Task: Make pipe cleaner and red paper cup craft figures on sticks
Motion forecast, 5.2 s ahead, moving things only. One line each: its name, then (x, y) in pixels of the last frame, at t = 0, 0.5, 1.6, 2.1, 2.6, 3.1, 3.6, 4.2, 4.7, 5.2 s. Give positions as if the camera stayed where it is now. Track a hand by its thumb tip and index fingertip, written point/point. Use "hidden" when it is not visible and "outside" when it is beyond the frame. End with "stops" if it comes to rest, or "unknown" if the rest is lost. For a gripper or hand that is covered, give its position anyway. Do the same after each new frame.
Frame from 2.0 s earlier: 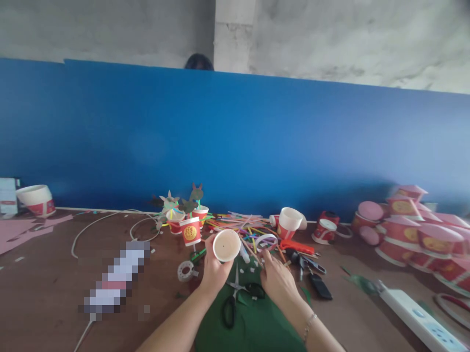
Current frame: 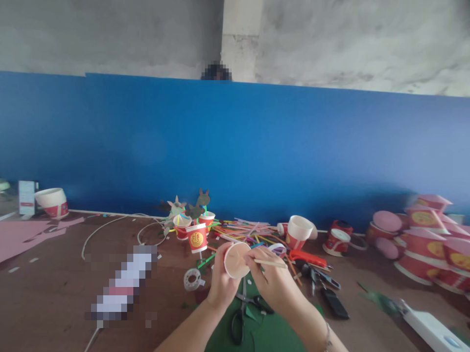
red paper cup: (237, 260) (239, 262) (195, 222) (246, 246) (247, 250) (250, 248) (254, 254) (255, 257) stops
wooden stick: (264, 261) (259, 261) (256, 283) (292, 284) (293, 301) (342, 238) (306, 256) (300, 258) stops
left hand: (246, 265)/(234, 246) (247, 266)/(235, 247) (198, 218)/(202, 218) (241, 234)/(255, 248) (244, 235)/(256, 250) (258, 261)/(249, 233) (263, 267)/(250, 237) (264, 270)/(251, 240) stops
right hand: (248, 257)/(244, 265) (253, 261)/(247, 267) (283, 308)/(296, 321) (251, 263)/(253, 235) (253, 268)/(255, 236) (292, 233)/(282, 238) (274, 244)/(280, 262) (272, 246)/(279, 265) stops

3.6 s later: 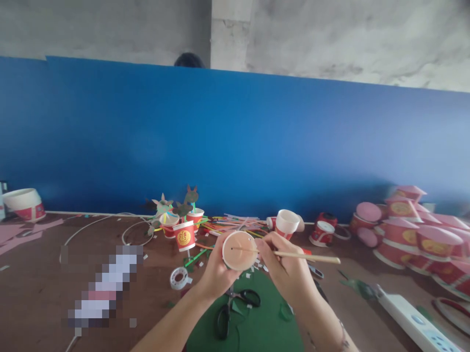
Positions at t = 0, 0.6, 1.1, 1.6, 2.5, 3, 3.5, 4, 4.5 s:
red paper cup: (239, 251) (241, 253) (241, 255) (242, 256) (240, 255) (241, 253) (240, 255) (225, 239) (215, 231)
wooden stick: (286, 254) (281, 256) (282, 255) (283, 256) (264, 273) (269, 281) (263, 268) (258, 247) (235, 255)
left hand: (248, 264)/(236, 234) (249, 266)/(238, 236) (249, 268)/(237, 237) (247, 268)/(237, 238) (247, 268)/(240, 240) (247, 265)/(237, 237) (250, 268)/(240, 238) (242, 253)/(234, 232) (221, 229)/(220, 225)
right hand: (258, 241)/(264, 259) (256, 243)/(264, 261) (256, 242)/(265, 262) (257, 242)/(266, 262) (242, 255)/(244, 266) (257, 262)/(250, 280) (248, 257)/(246, 269) (269, 255)/(263, 244) (234, 257)/(226, 255)

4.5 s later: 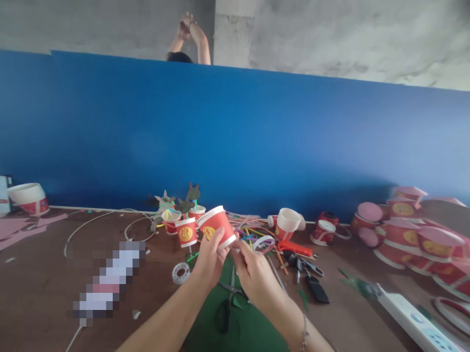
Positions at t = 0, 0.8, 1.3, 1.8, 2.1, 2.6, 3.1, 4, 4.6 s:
red paper cup: (217, 228) (198, 227) (201, 227) (199, 228) (205, 225) (197, 226) (213, 225) (228, 233) (231, 237)
wooden stick: (236, 251) (228, 259) (227, 258) (227, 260) (240, 275) (234, 256) (273, 230) (275, 272) (273, 274)
left hand: (223, 226)/(222, 222) (204, 222)/(206, 223) (208, 223)/(209, 227) (208, 222)/(205, 223) (205, 222)/(211, 224) (204, 220)/(205, 221) (224, 230)/(212, 219) (234, 243)/(218, 223) (234, 244)/(225, 228)
right hand: (236, 253)/(228, 252) (232, 260)/(231, 274) (229, 259)/(224, 271) (230, 262)/(224, 271) (230, 258)/(224, 264) (237, 259)/(233, 270) (271, 229)/(265, 234) (256, 249)/(248, 261) (257, 260)/(249, 257)

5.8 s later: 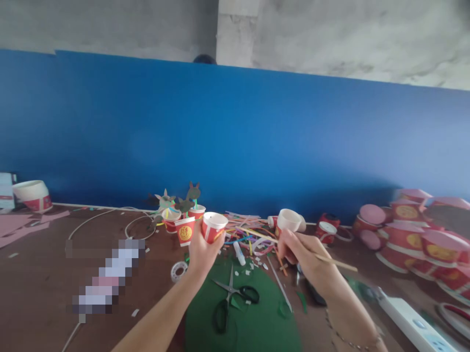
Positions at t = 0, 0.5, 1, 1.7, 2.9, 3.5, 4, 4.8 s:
red paper cup: (214, 227) (219, 232) (219, 251) (217, 260) stops
wooden stick: (305, 251) (248, 276) (252, 304) stops
pale purple straw: (280, 284) (280, 284) (288, 291) (260, 295) (227, 285) (228, 291) (229, 286) (230, 293)
purple straw: hidden hidden hidden hidden (259, 234) (247, 297) stops
left hand: (223, 232)/(211, 220) (228, 238)/(218, 226) (226, 259)/(212, 235) (244, 264)/(246, 252) (240, 264)/(248, 273) (244, 266)/(251, 276) (244, 264)/(249, 271) (245, 264)/(249, 268)
right hand: (279, 231)/(280, 261) (268, 286)/(241, 253) (280, 278)/(275, 275) (258, 279)/(255, 286) (251, 206)/(251, 212) (241, 263)/(245, 264) (243, 229)/(246, 225) (277, 211)/(275, 210)

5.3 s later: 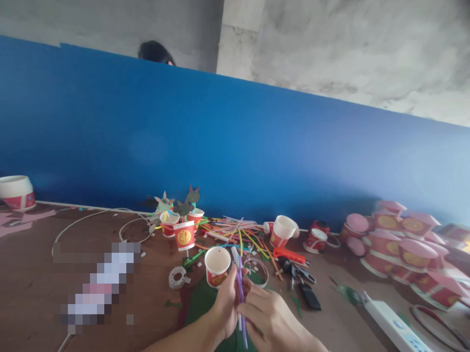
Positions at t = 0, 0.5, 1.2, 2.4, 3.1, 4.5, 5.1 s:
black-handled scissors: hidden hidden hidden (248, 292) (256, 263) (267, 278) (269, 281)
left hand: (239, 264)/(246, 272) (249, 270)/(251, 276) (253, 279)/(254, 281) (247, 271)/(248, 271) (242, 268)/(245, 266) (254, 278)/(255, 282) (253, 283)/(255, 282)
right hand: (251, 320)/(240, 327) (243, 253)/(239, 262) (248, 259)/(242, 263) (250, 296)/(247, 303) (266, 271)/(257, 262) (264, 289)/(261, 287) (266, 291)/(264, 292)

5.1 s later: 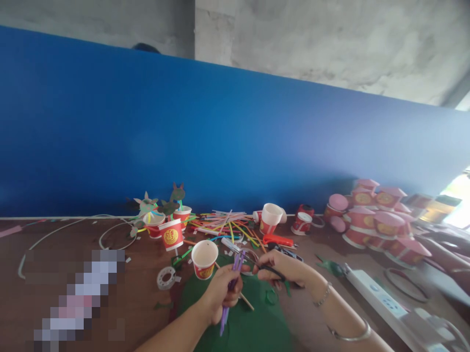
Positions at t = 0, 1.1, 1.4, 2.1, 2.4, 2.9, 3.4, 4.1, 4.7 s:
right hand: (256, 277)/(255, 279) (258, 279)/(258, 279) (257, 278)/(257, 279) (256, 277)/(261, 283) (254, 275)/(262, 282) (255, 278)/(257, 280) (252, 272)/(255, 267) (237, 256)/(233, 254) (237, 259)/(233, 255)

